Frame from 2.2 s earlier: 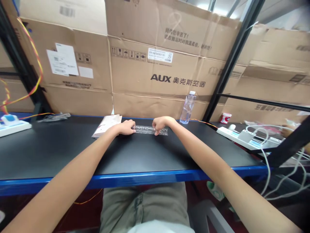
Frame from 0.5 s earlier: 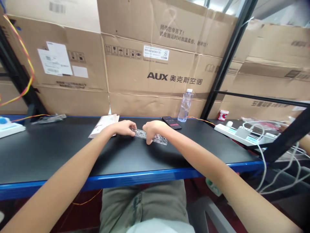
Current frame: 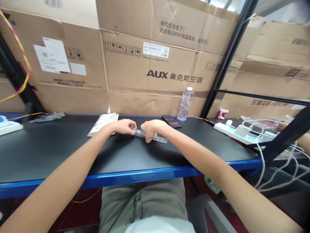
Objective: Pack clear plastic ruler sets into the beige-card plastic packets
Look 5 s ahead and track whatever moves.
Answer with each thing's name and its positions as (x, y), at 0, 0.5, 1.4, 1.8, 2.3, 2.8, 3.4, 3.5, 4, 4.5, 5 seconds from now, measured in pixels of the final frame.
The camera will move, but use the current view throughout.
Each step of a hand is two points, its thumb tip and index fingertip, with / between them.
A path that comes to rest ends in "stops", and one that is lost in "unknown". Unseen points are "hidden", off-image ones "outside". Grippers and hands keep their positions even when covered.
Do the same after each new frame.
clear plastic ruler set: (151, 136) (145, 133) (143, 127) (145, 127) (146, 127) (145, 127) (145, 129) (145, 129) (144, 135) (143, 150) (151, 132)
left hand: (133, 134)/(134, 132) (132, 133)/(133, 131) (132, 131)/(130, 129) (133, 131)/(130, 129) (132, 131)/(131, 129) (132, 131)/(131, 129) (133, 132)/(132, 129) (133, 132)/(132, 130) (133, 137)/(133, 135) (136, 149)/(140, 145) (143, 133)/(141, 134)
right hand: (150, 142)/(148, 138) (142, 138)/(140, 133) (147, 128)/(151, 123) (152, 121)/(156, 119) (156, 117)/(157, 119) (154, 121)/(159, 126) (149, 134)/(153, 130) (150, 134)/(153, 131) (149, 140)/(147, 135) (157, 175)/(146, 157) (164, 134)/(156, 129)

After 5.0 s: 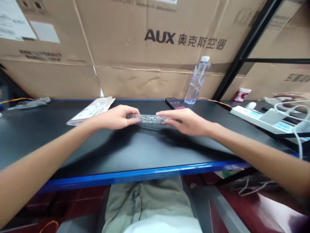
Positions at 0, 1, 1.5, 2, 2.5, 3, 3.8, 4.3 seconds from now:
clear plastic ruler set: (150, 120) (148, 117) (147, 114) (141, 114) (148, 115) (145, 114) (143, 109) (142, 114)
left hand: (139, 121)/(137, 123) (133, 123)/(131, 128) (127, 121)/(130, 124) (128, 120)/(133, 122) (141, 117)/(142, 119) (143, 118)/(144, 120) (135, 114)/(131, 118) (133, 117)/(132, 120)
right hand: (167, 123)/(156, 116) (163, 116)/(156, 108) (156, 115)/(154, 101) (151, 115)/(141, 101) (149, 116)/(146, 115) (146, 107)/(146, 104) (154, 100)/(154, 104) (149, 110)/(148, 114)

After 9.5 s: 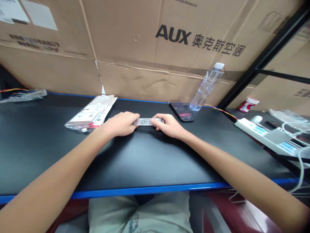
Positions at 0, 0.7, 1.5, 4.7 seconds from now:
right hand: (151, 120)/(152, 125) (152, 120)/(152, 125) (151, 120)/(152, 126) (146, 178)/(126, 178)

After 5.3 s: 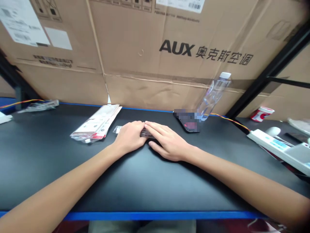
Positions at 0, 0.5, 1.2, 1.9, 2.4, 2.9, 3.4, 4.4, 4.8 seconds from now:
clear plastic ruler set: (145, 133) (148, 128) (150, 132) (151, 135) (148, 130) (152, 134) (154, 134) (152, 132) (152, 131)
left hand: (145, 134)/(145, 132) (145, 130)/(142, 130) (141, 133)/(141, 133) (147, 135)/(142, 137) (143, 133)/(143, 127) (146, 138)/(147, 132) (150, 138)/(151, 132) (149, 133)/(150, 131) (148, 133)/(149, 129)
right hand: (151, 144)/(143, 126) (156, 133)/(150, 126) (159, 124)/(157, 129) (159, 135)/(157, 136) (154, 137)/(149, 129) (159, 140)/(156, 134) (161, 138)/(159, 136) (159, 137)/(157, 134) (160, 137)/(157, 133)

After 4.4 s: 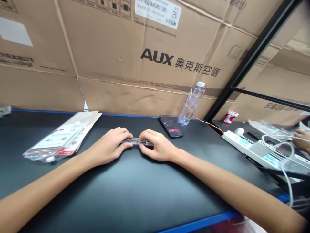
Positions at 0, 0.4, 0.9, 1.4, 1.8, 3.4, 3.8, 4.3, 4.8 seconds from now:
clear plastic ruler set: (136, 142) (136, 140) (135, 139) (134, 139) (135, 138) (132, 126) (126, 124) (129, 122) (129, 123)
beige-card plastic packet: (64, 135) (64, 135) (64, 135) (64, 135) (64, 135) (64, 135) (68, 136) (82, 133) (86, 136)
left hand: (132, 143)/(134, 140) (131, 142)/(133, 138) (132, 142)/(132, 136) (132, 143)/(132, 136) (132, 142)/(132, 135) (125, 137)/(125, 131) (88, 122)/(81, 122) (100, 128)/(99, 130) unknown
right hand: (143, 147)/(141, 144) (144, 146)/(140, 142) (144, 144)/(139, 141) (144, 144)/(139, 141) (144, 144)/(140, 140) (147, 134)/(141, 131) (143, 126)/(138, 126) (145, 124)/(145, 125) (142, 126)/(138, 126)

